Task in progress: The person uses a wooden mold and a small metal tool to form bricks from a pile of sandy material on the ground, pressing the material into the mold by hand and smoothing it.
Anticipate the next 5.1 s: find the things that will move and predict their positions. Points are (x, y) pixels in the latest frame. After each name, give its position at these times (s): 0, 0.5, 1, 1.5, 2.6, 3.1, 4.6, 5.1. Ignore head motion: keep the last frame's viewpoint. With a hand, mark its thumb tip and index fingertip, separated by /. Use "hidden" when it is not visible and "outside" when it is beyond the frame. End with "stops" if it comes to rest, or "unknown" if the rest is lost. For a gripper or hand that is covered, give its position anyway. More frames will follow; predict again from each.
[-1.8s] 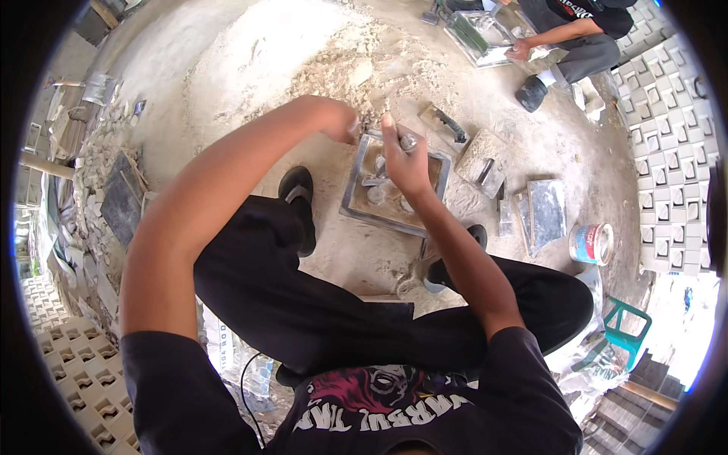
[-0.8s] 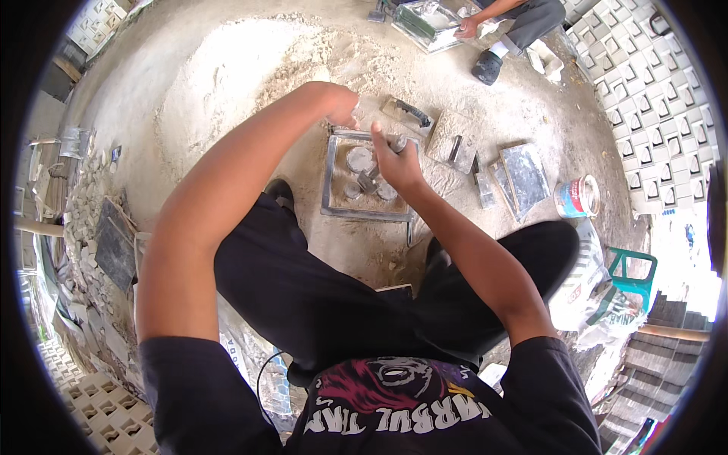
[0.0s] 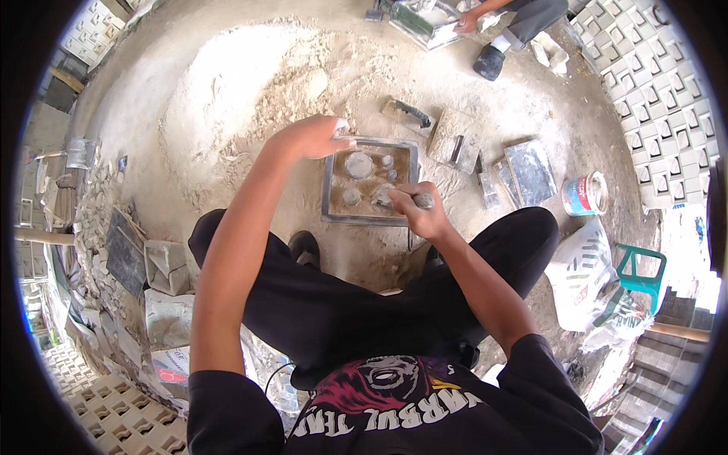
metal hand tamper: (406, 199) (412, 207) (414, 209) (419, 206) (399, 175) (402, 149) (399, 148) (411, 144)
left hand: (351, 146)/(341, 130) (382, 149)/(372, 135) (381, 159)/(370, 139) (352, 132)/(338, 117) (356, 125)/(340, 110) (363, 124)/(348, 111) (368, 113)/(348, 103) (365, 118)/(348, 107)
right hand: (390, 193)/(392, 205) (402, 214)/(418, 221) (405, 211)/(415, 219) (410, 191)/(411, 211) (399, 154)/(396, 167) (408, 123)/(401, 144) (408, 124)/(406, 143) (436, 120)/(427, 140)

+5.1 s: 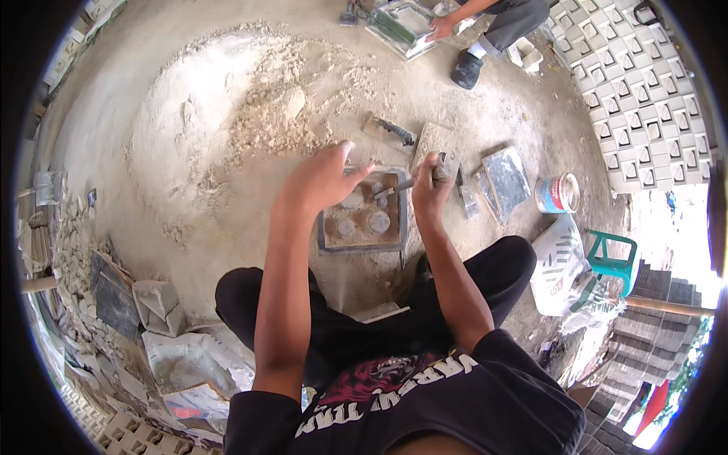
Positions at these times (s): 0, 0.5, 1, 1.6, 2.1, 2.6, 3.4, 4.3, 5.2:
metal hand tamper: (409, 183) (420, 182) (434, 181) (423, 184) (410, 169) (390, 166) (356, 164) (352, 169) (364, 156)
left hand: (372, 169)/(347, 148) (346, 152)/(326, 140) (322, 195)/(309, 196) (308, 192)/(304, 196) (308, 196)/(309, 211) (304, 200)/(309, 213) stops
right hand: (434, 158)/(425, 178) (442, 153)/(437, 177) (455, 160)/(455, 181) (437, 172)/(434, 189) (413, 158)/(414, 170) (383, 168)/(395, 174) (340, 174)/(352, 174) (334, 169)/(355, 171) (360, 129)/(370, 154)

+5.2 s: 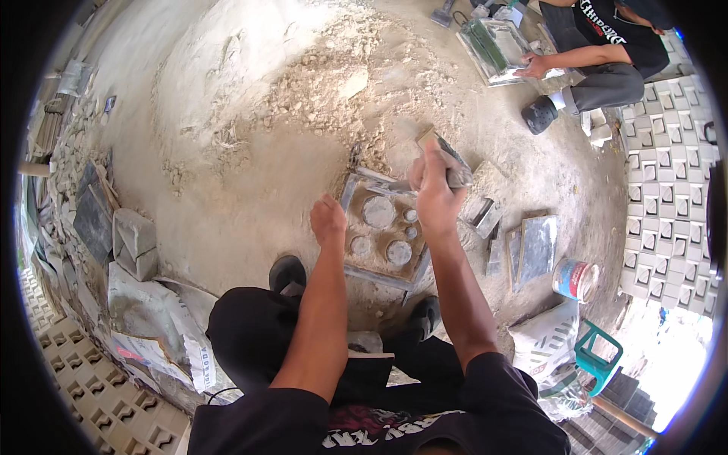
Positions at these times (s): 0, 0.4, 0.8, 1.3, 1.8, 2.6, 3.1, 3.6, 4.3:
metal hand tamper: (419, 182) (432, 183) (439, 198) (435, 208) (450, 194) (471, 212) (469, 224) (470, 236) (456, 251)
right hand: (425, 147)/(426, 182) (444, 135)/(437, 178) (456, 156)/(444, 192) (444, 181)/(438, 201) (468, 170)/(468, 169) (492, 185)/(485, 197) (490, 198)/(485, 209) (489, 217)/(486, 230) (499, 233)/(479, 253)

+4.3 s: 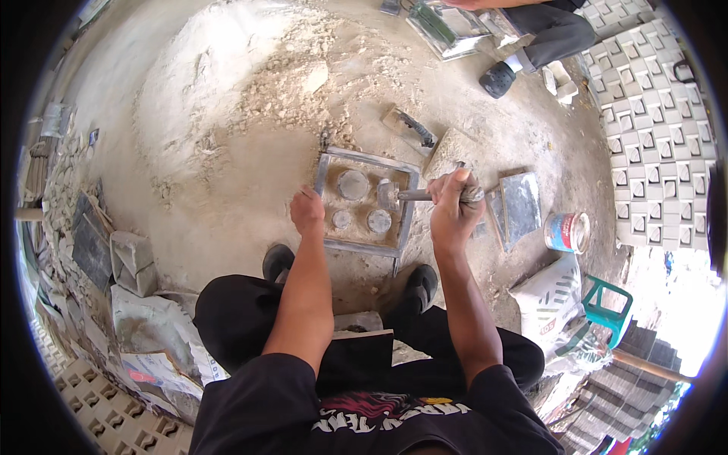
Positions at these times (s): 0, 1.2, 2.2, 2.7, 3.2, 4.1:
metal hand tamper: (423, 195) (397, 210) (400, 239) (389, 247) (376, 248) (344, 244)
left hand: (303, 184)/(306, 199) (305, 189)/(308, 199) (366, 188)/(340, 167) (371, 169)/(341, 149) (369, 195)/(340, 179) (354, 167)/(326, 160)
right hand: (460, 170)/(446, 194) (429, 184)/(416, 215) (394, 219)/(392, 243) (369, 247)/(375, 256) (369, 230)/(367, 241) (330, 237)/(338, 246)

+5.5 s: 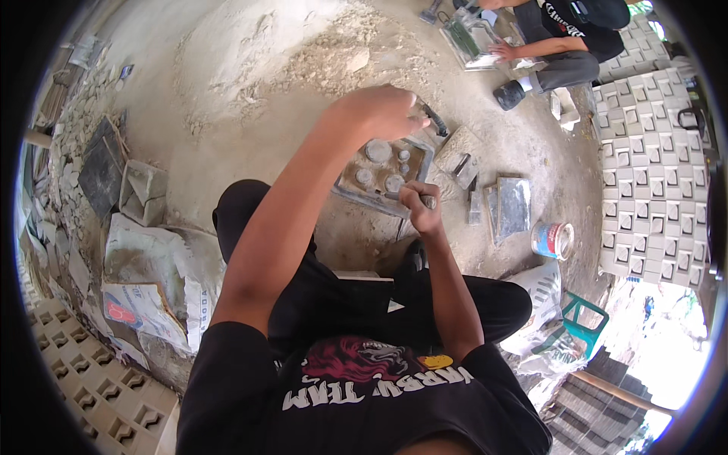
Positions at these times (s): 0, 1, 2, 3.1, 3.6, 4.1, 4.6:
metal hand tamper: (409, 198) (434, 208) (436, 204) (463, 202) (451, 191) (453, 178) (452, 170)
left hand: (423, 125)/(400, 109) (440, 149)/(416, 129) (431, 153)/(414, 130) (427, 153)/(408, 130) (422, 149)/(405, 129) (434, 141)/(416, 121) (425, 128)/(403, 109)
right hand: (406, 191)/(408, 204) (431, 200)/(428, 208) (430, 194)/(429, 202) (497, 183)/(478, 197) (476, 173)/(459, 186) (483, 159)/(467, 176) (480, 149)/(467, 162)

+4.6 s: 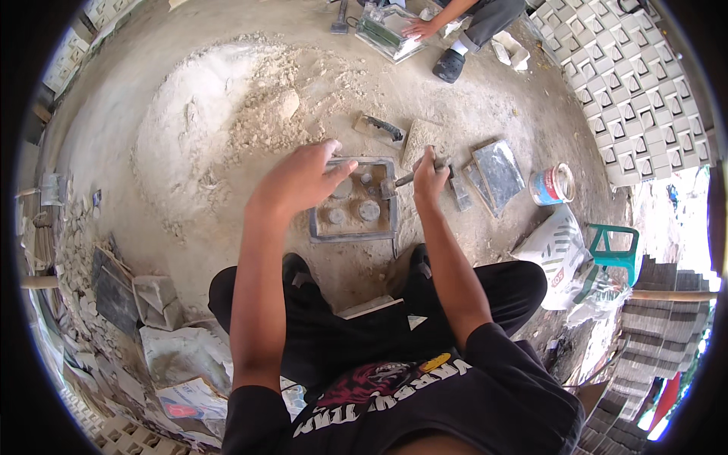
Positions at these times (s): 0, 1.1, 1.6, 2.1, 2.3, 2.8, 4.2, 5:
metal hand tamper: (413, 176) (368, 147) (352, 141) (341, 144) (334, 143) (324, 143) (326, 162) (328, 143)
left hand: (353, 165)/(330, 150) (336, 145)/(313, 133) (322, 146)/(303, 134) (315, 144)/(296, 132) (311, 142)/(292, 133) (305, 138)/(287, 134) (297, 140)/(276, 132) (291, 144)/(273, 138)
right hand: (432, 143)/(425, 162) (356, 140)/(361, 146) (339, 131)/(346, 141) (326, 144)/(330, 147) (318, 144)/(320, 144) (306, 131)/(309, 134) (314, 144)/(318, 155) (323, 111)/(324, 129)

